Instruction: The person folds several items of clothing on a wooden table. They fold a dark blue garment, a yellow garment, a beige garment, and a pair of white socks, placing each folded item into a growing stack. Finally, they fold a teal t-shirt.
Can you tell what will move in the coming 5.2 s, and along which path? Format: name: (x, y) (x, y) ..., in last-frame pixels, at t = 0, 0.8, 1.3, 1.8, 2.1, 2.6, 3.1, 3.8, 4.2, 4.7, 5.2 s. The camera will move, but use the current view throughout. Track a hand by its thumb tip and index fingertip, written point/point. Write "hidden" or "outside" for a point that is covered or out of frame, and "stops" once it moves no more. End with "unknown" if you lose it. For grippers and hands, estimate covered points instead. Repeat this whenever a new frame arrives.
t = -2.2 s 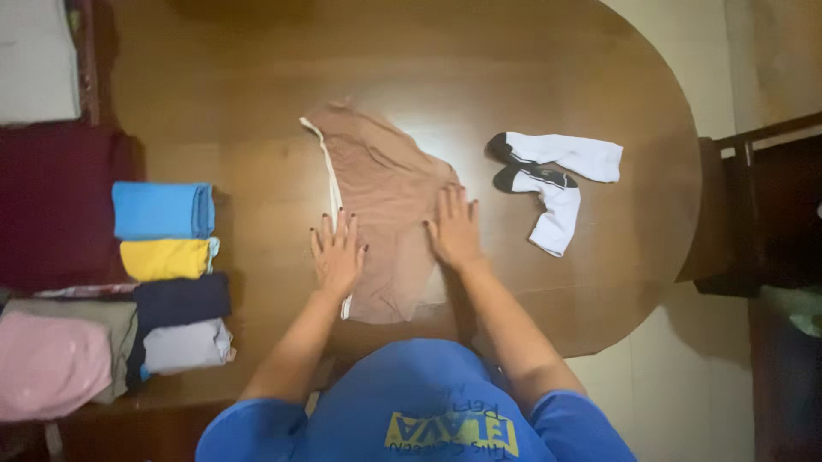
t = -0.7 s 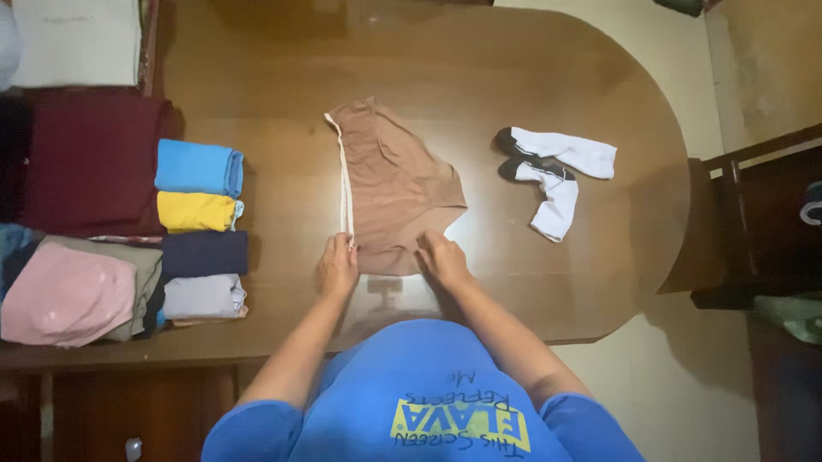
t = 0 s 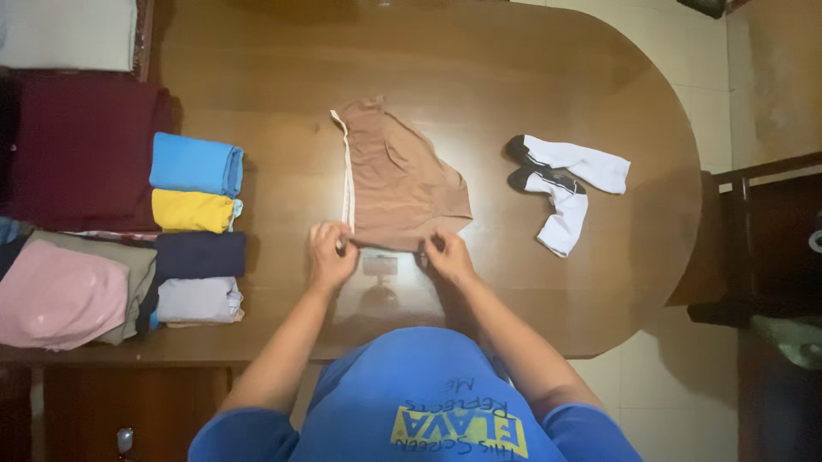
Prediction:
beige underwear: (396, 186) (379, 195) (371, 194) (371, 199) (375, 196) (382, 209) (387, 217) (388, 227) (399, 232) stops
left hand: (349, 244)/(349, 236) (349, 239)/(334, 235) (327, 158)/(309, 142) (320, 152)/(321, 143) (330, 174)/(334, 166) (345, 171)/(344, 153) (339, 228)/(341, 216) (372, 229)/(366, 198) (357, 225)/(347, 194) (359, 229)/(330, 230) (350, 233)/(334, 219)
right hand: (426, 242)/(428, 242) (414, 227)/(424, 222) (386, 130)/(386, 118) (373, 131)/(374, 125) (389, 161)/(387, 158) (414, 157)/(407, 149) (418, 208)/(414, 204) (384, 207)/(406, 180) (462, 220)/(471, 198) (427, 245)/(429, 234) (448, 221)/(459, 214)

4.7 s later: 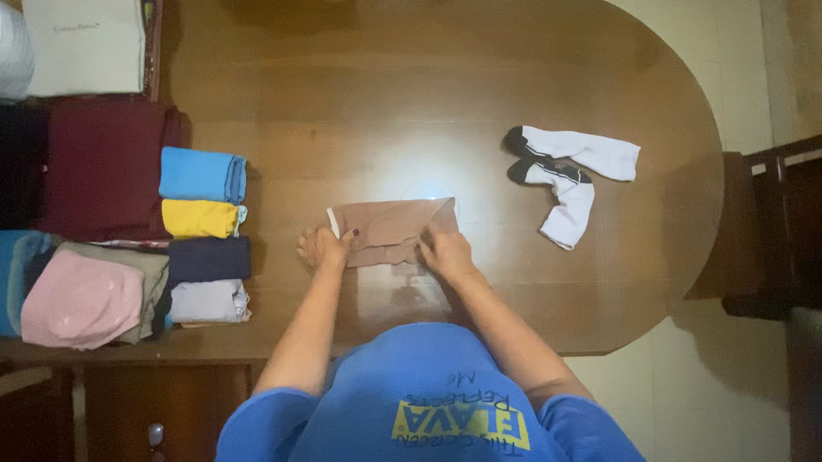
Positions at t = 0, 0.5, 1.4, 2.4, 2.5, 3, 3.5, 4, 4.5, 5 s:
beige underwear: (393, 231) (397, 232) (405, 232) (396, 220) (396, 220) (388, 227) (400, 232) (412, 224) (407, 223) (403, 223)
left hand: (356, 234)/(329, 236) (349, 238)/(332, 226) (386, 229)/(383, 226) (392, 228)/(391, 223) (391, 239)/(387, 230) (385, 260)/(378, 255) (395, 256)/(378, 248) (420, 236)/(419, 217) (413, 236)/(413, 224) (407, 260)/(410, 242)
right hand: (424, 247)/(426, 235) (445, 222)/(456, 213) (430, 219)/(428, 208) (390, 234)/(394, 218) (393, 223)/(396, 212) (394, 228)/(393, 208) (420, 249)/(408, 245) (434, 237)/(433, 222) (441, 239)/(438, 236) (438, 240)/(429, 229)

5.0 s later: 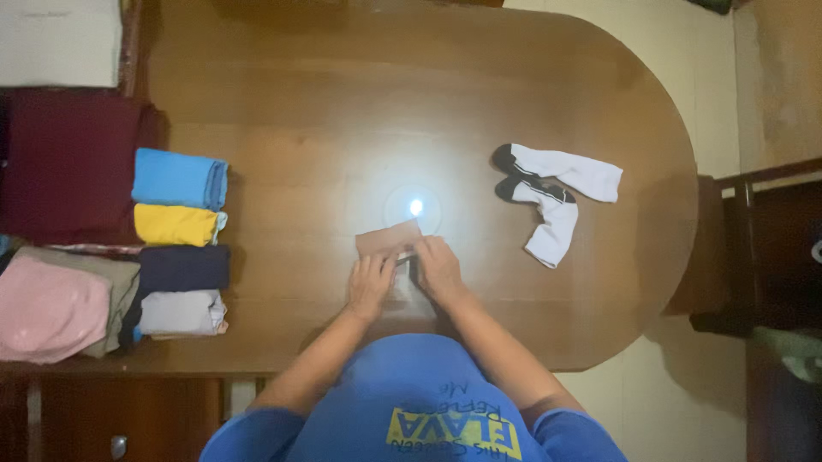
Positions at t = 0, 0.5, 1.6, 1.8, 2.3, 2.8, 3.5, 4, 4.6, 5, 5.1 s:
beige underwear: (388, 240) (369, 241) (156, 318) (148, 328) stops
white sock with black sole: (554, 210) (554, 210) (554, 210) (554, 210) (554, 210) (523, 227) (484, 277) (489, 264) (519, 291) stops
white sock with black sole: (560, 167) (560, 167) (560, 167) (560, 167) (560, 167) (560, 167) (560, 167) (560, 167) (499, 198) (501, 250) (501, 246)
left hand: (390, 277)/(394, 259) (364, 262)/(362, 247) (189, 344)/(152, 342) (188, 339)/(147, 335) (378, 256)/(357, 224) (466, 280)/(477, 242) (441, 296)/(440, 285) (428, 253)/(421, 224) (497, 239)/(506, 205) (474, 244)/(472, 251) (464, 250)/(462, 257)
right hand: (422, 258)/(414, 247) (385, 248)/(388, 233) (185, 353)/(134, 344) (206, 336)/(169, 314) (483, 243)/(488, 223) (513, 264)/(510, 251) (541, 238)/(533, 237) (552, 222)/(561, 207) (537, 209)/(531, 202) (582, 224)/(587, 203) (582, 225)/(586, 206)

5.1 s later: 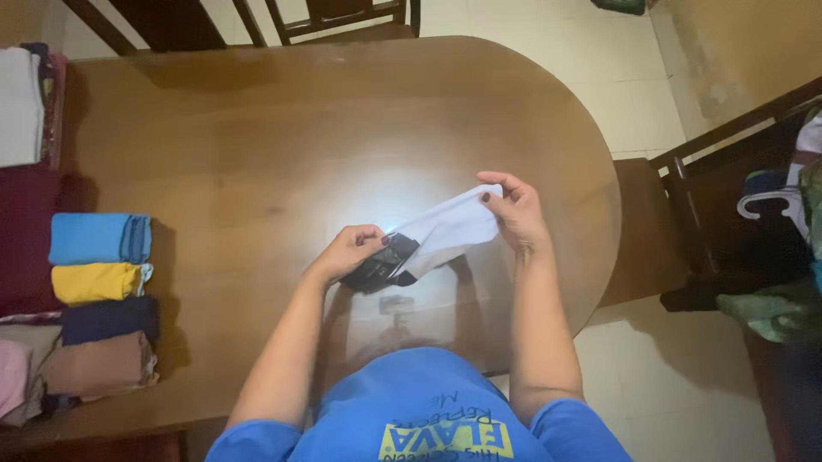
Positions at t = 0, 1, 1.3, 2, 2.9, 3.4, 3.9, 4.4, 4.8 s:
white sock with black sole: (414, 267) (414, 267) (414, 267) (414, 267) (414, 267) (414, 267) (410, 241) (417, 237) (421, 207)
white sock with black sole: (426, 235) (391, 272) (388, 272) (383, 260) (389, 283) (406, 257) (408, 259) (415, 256) (423, 219)
left hand: (384, 242)/(386, 250) (383, 279)/(384, 272) (347, 257)/(347, 253) (329, 275)/(330, 271) (339, 299)/(330, 296) (361, 250)/(353, 248) (388, 261)/(397, 243) (413, 273)/(410, 238) (384, 222)/(412, 217)
right hand: (481, 198)/(482, 180) (408, 278)/(402, 263) (411, 267)/(412, 268) (440, 250)/(435, 246) (431, 270)/(434, 259) (455, 234)/(462, 220) (450, 235)/(461, 214) (456, 228)/(463, 226) (425, 222)/(432, 203)

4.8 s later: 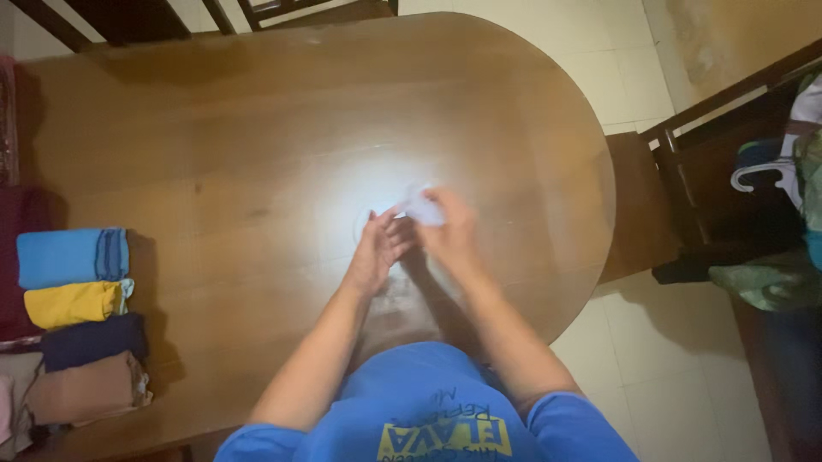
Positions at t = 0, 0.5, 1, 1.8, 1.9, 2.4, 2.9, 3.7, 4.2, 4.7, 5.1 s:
white sock with black sole: (414, 216) (376, 274) (344, 238) (349, 215) (345, 211) (334, 216) (323, 243) (347, 258) (373, 237) (351, 240) (348, 240)
white sock with black sole: (417, 210) (386, 266) (371, 232) (383, 244) (381, 244) (375, 246) (371, 250) (387, 255) (392, 248) (375, 251) (371, 251)
left hand: (377, 217)/(406, 210) (353, 268)/(362, 259) (315, 269)/(330, 259) (382, 253)/(386, 229) (384, 255)/(385, 231) (353, 262)/(333, 235) (326, 271)/(297, 270) (361, 258)/(345, 238) (385, 252)/(373, 242) (370, 254)/(373, 247) (354, 243)/(354, 243)
right hand: (419, 217)/(426, 197) (409, 273)/(390, 265) (437, 217)/(418, 199) (440, 221)/(445, 219) (450, 222)/(447, 220) (395, 247)/(400, 212) (350, 272)/(350, 234) (417, 264)/(435, 248) (413, 256)/(427, 243) (378, 241)/(377, 238) (385, 261)/(366, 252)

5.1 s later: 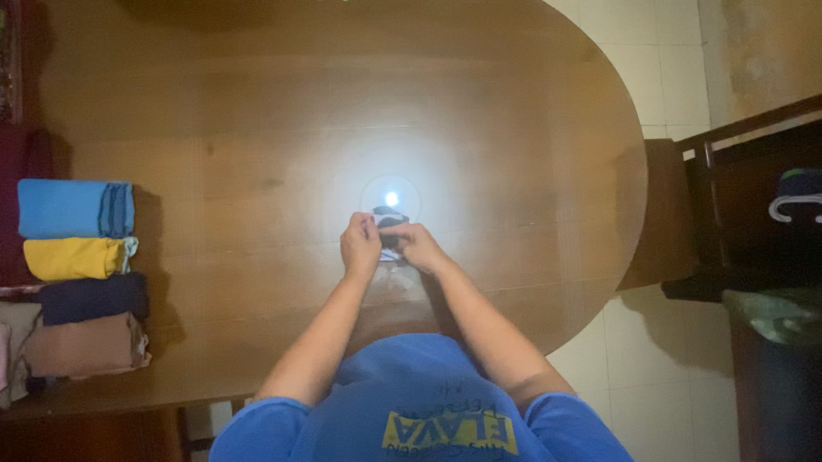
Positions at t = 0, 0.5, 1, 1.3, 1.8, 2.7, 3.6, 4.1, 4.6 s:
white sock with black sole: (388, 235) (388, 221) (368, 210) (374, 199) (370, 195) (366, 194) (310, 237) (223, 190) (112, 139)
white sock with black sole: (388, 234) (388, 220) (369, 209) (374, 198) (370, 194) (366, 192) (310, 237) (223, 190) (112, 139)
left hand: (372, 223)/(372, 223) (376, 212)/(375, 208) (401, 228)/(402, 225) (369, 226)/(371, 214) (368, 222)/(364, 216) (371, 220)/(368, 197) (288, 228)/(301, 223) (224, 231)/(195, 212) (221, 229)/(181, 209)
right hand: (401, 246)/(383, 234) (398, 248)/(389, 229) (374, 262)/(369, 254) (364, 249)/(366, 230) (368, 247)/(368, 219) (373, 236)/(367, 221) (330, 233)/(331, 221) (244, 186)/(248, 176) (145, 142)/(143, 104)

